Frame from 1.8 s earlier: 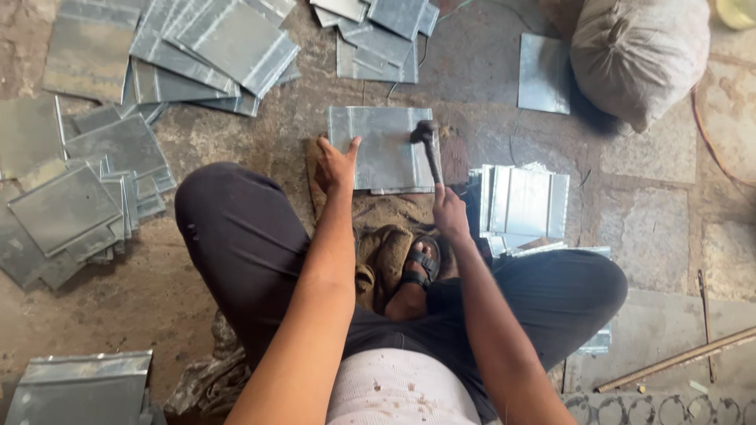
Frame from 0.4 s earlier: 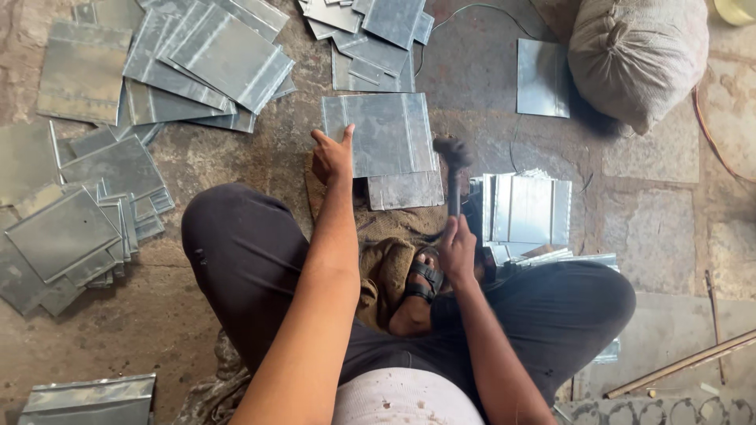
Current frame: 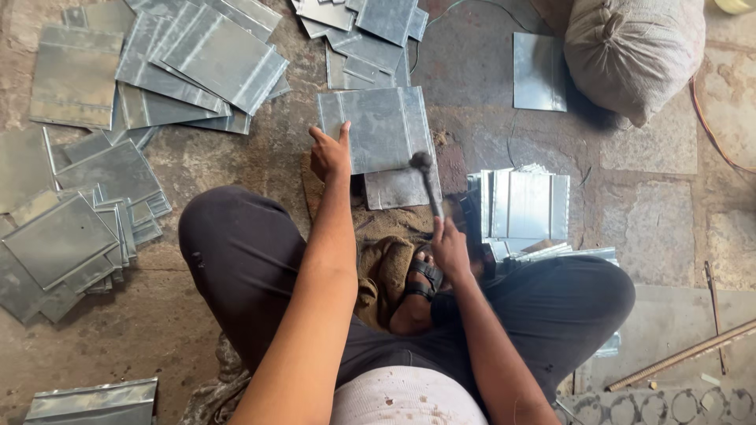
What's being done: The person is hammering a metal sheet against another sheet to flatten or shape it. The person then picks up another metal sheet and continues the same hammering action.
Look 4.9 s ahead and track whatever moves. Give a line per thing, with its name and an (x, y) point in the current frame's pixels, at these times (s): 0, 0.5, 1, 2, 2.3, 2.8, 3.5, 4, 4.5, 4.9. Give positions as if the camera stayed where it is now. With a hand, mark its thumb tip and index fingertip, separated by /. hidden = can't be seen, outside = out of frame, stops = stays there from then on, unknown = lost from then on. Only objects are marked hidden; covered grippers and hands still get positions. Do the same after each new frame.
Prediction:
hammer: (429, 189) (438, 189) (418, 196) (414, 176) (421, 179) (407, 175) (418, 145) (396, 154) (399, 188) (410, 179)
dull ridged metal sheet: (373, 130) (393, 135) (415, 138) (413, 146) (426, 158) (411, 160) (413, 159) (406, 164) (347, 144) (184, 74)
left hand: (346, 125)/(320, 137) (357, 141)/(343, 142) (373, 145)/(356, 130) (373, 148)/(358, 130) (381, 165)/(364, 145) (368, 165)/(355, 145) (368, 170)/(355, 151) (358, 173)/(348, 160) (302, 171)/(295, 163) (322, 158)/(301, 153)
right hand: (443, 220)/(442, 228) (436, 222)/(441, 212) (422, 224)/(425, 218) (427, 208)/(426, 204) (426, 202)/(430, 195) (420, 202)/(422, 193) (416, 180)/(419, 167) (410, 175)/(412, 168) (414, 214)/(413, 212) (407, 218)/(420, 195)

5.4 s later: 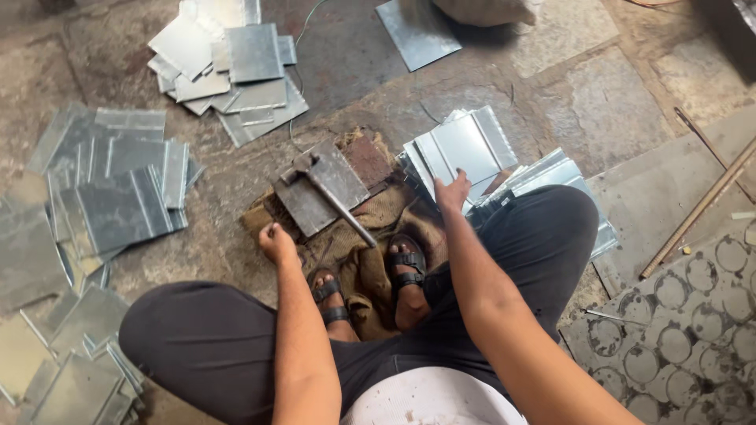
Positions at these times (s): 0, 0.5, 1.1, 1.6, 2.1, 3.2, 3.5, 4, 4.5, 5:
hammer: (333, 201) (333, 201) (333, 201) (333, 201) (333, 201) (333, 201) (359, 228) (383, 199) (376, 178) (369, 157)
shiny ridged metal sheet: (465, 149) (465, 149) (463, 148) (460, 155) (443, 174) (357, 200) (366, 193) (338, 156) (328, 146) (289, 143)
left hand: (275, 223)/(272, 223) (272, 226)/(271, 228) (267, 220)/(265, 224) (272, 216)/(271, 220) (271, 217)/(273, 221) (292, 185)/(298, 189) (354, 186)/(348, 187) (315, 170)/(306, 169) (297, 165)/(289, 170) (246, 136)/(233, 142)
right hand: (436, 176)/(461, 165) (439, 185)/(467, 179) (436, 196)/(465, 185) (436, 186)/(446, 183) (409, 205)/(425, 198) (375, 211)/(378, 201) (357, 238)/(357, 225) (368, 195)/(371, 179) (362, 152)/(367, 156) (381, 180)/(388, 193)

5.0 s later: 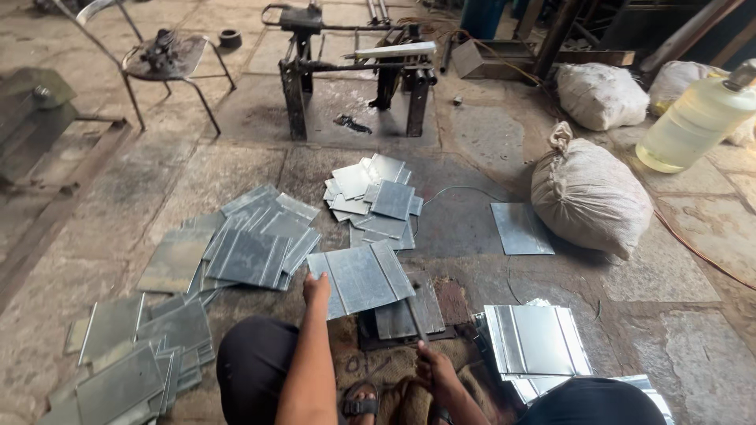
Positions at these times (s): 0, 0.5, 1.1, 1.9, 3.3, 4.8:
hammer: (416, 319) (471, 314) (431, 351) (427, 351) (436, 317) (432, 317)
shiny ridged metal sheet: (360, 279) (362, 310) (361, 314) (359, 305) (369, 315) (366, 317)
left hand: (328, 266)/(315, 268) (341, 305)/(316, 303) (342, 305)/(312, 301) (340, 299)/(311, 296) (347, 303)/(322, 295) (343, 308)/(317, 304)
right hand: (420, 342)/(424, 357) (458, 361)/(454, 366) (433, 367)/(431, 371) (436, 363)/(439, 360) (441, 332)/(440, 335) (435, 337)/(438, 335)

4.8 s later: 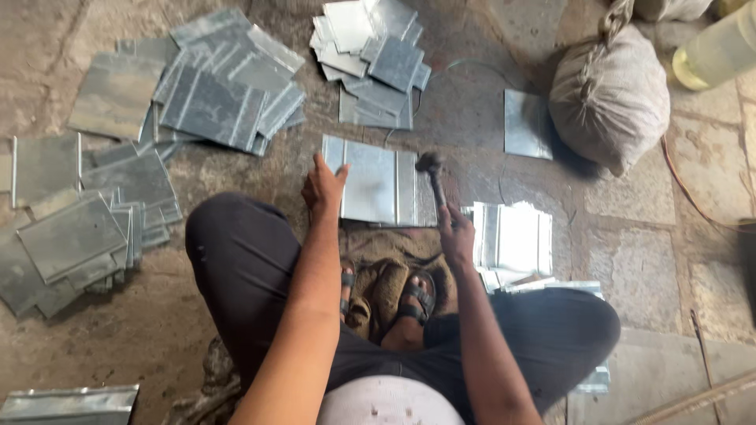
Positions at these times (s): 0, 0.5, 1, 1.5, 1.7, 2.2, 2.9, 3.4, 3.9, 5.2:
hammer: (438, 191) (428, 206) (441, 198) (435, 217) (428, 216) (434, 207) (626, 280) (440, 205) (449, 232) (618, 263)
shiny ridged metal sheet: (370, 181) (367, 181) (367, 176) (366, 175) (367, 172) (371, 167) (372, 167) (372, 164) (373, 165) (373, 170)
right hand: (441, 212)/(442, 209) (437, 220)/(436, 221) (442, 218)/(443, 215) (436, 236)/(441, 229) (432, 237)/(439, 231) (434, 242)/(425, 259) (558, 253)/(529, 248) (452, 246)/(439, 257) (451, 249)/(441, 246) (541, 249)/(521, 227)

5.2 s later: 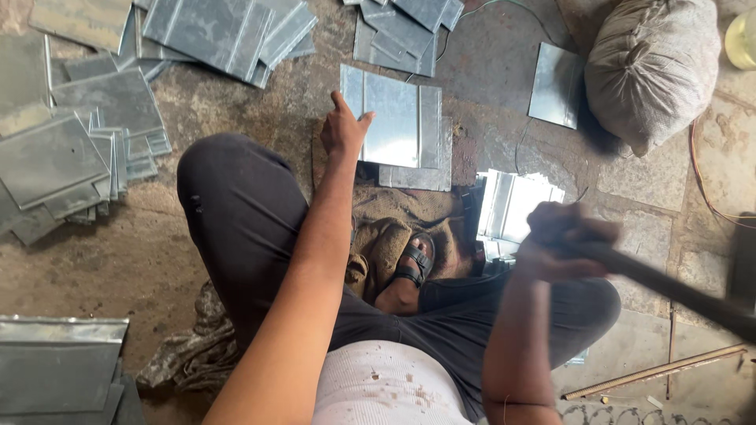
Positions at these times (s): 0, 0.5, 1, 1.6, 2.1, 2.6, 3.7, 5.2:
hammer: (667, 283) (580, 158) (461, 168) (470, 180) (659, 210) (570, 153) (489, 181) (447, 157)
shiny ridged metal sheet: (391, 119) (393, 119) (392, 118) (394, 122) (395, 129) (395, 138) stops
left hand: (371, 114)/(335, 95) (373, 115)/(339, 97) (372, 113)/(335, 90) (373, 117)/(337, 96) (372, 124)/(337, 104) (373, 132)/(337, 108) stops
right hand: (584, 253)/(562, 222) (550, 218)/(524, 209) (461, 207)/(452, 223) (462, 207)/(460, 205) (590, 227)/(562, 203) (545, 191)/(528, 208) (466, 205)/(456, 214) (453, 192)/(445, 202)

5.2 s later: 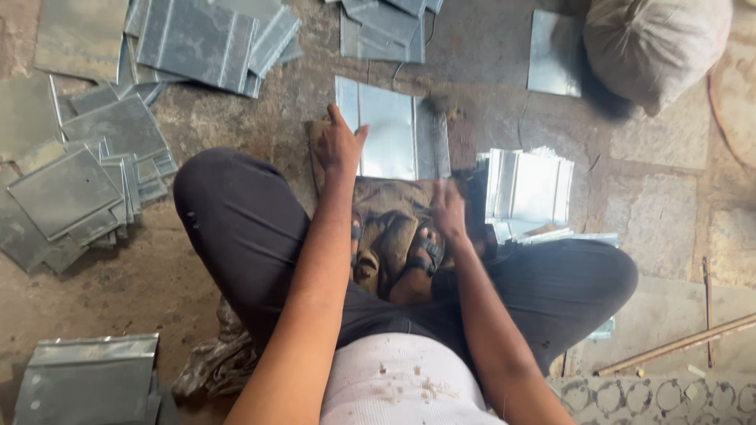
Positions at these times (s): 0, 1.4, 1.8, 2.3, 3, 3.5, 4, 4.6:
hammer: (441, 144) (466, 133) (462, 165) (435, 159) (666, 202) (499, 102) (464, 120) (464, 151)
shiny ridged metal sheet: (386, 131) (393, 133) (390, 147) (386, 149) (394, 146) (394, 142) stops
left hand: (367, 130)/(331, 110) (370, 133)/(334, 107) (376, 140)/(344, 131) (368, 140)/(351, 128) (372, 133)/(346, 116) (371, 130)/(344, 113) stops
right hand: (449, 180)/(444, 190) (456, 173)/(449, 181) (462, 196)/(449, 205) (441, 190)/(438, 194) (589, 208)/(567, 176) (491, 153)/(474, 165) (469, 160)/(455, 176) (460, 186)/(451, 193)

